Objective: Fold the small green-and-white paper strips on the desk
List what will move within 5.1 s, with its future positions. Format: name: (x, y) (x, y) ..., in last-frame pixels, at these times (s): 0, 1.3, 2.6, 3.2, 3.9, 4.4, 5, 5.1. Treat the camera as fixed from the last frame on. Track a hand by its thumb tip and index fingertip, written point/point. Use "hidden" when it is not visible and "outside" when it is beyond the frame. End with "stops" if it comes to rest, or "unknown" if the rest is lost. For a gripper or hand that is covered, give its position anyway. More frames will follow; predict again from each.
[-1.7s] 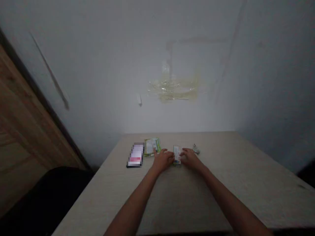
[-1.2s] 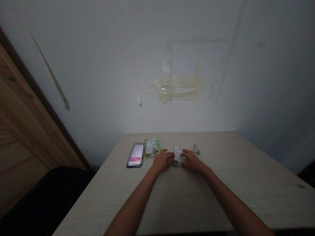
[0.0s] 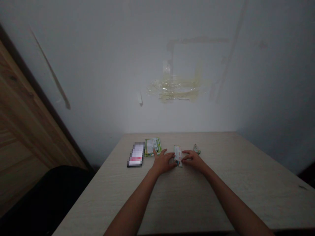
right hand: (183, 162)/(182, 161) (183, 153)/(182, 153) (183, 163)/(182, 154) (183, 165)/(181, 157) (183, 155)/(182, 154) (183, 153)/(181, 152) stops

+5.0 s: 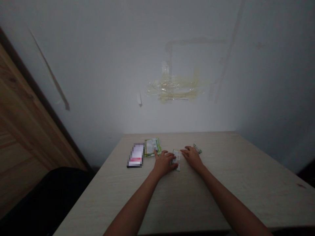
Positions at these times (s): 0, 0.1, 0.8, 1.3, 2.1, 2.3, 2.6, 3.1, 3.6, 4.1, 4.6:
left hand: (177, 165)/(177, 158) (177, 165)/(177, 158) (179, 167)/(177, 158) (179, 168)/(176, 158) (178, 172)/(176, 162) (178, 171)/(176, 162) (179, 169)/(178, 160) (179, 169)/(178, 160) (179, 169)/(177, 160) (177, 165)/(175, 157) (176, 165)/(175, 157)
right hand: (183, 153)/(181, 150) (183, 153)/(181, 150) (183, 159)/(181, 159) (181, 155)/(180, 154) (181, 153)/(180, 152) (181, 153)/(180, 152) (183, 155)/(182, 155) (183, 158)/(181, 155) (183, 164)/(181, 157) (181, 160)/(181, 155) (182, 164)/(180, 155)

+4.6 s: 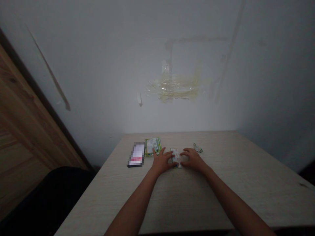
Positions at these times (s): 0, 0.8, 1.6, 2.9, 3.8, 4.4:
right hand: (182, 163)/(181, 155) (183, 168)/(181, 156) (184, 164)/(182, 163) (183, 159)/(181, 159) (182, 153)/(179, 151) (181, 158)/(180, 155)

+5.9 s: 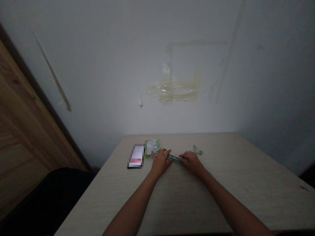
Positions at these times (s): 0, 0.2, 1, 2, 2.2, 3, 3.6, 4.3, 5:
left hand: (171, 160)/(171, 151) (170, 159)/(166, 147) (174, 161)/(171, 155) (174, 166)/(175, 160) (176, 171)/(175, 159) (175, 162)/(174, 159) (171, 159)/(171, 157) (171, 159)/(173, 153) (173, 161)/(175, 158)
right hand: (180, 159)/(179, 158) (182, 157)/(180, 155) (184, 160)/(181, 157) (183, 167)/(179, 158) (183, 170)/(179, 159) (183, 162)/(181, 158) (184, 158)/(181, 154) (184, 159)/(179, 154) (181, 161)/(178, 159)

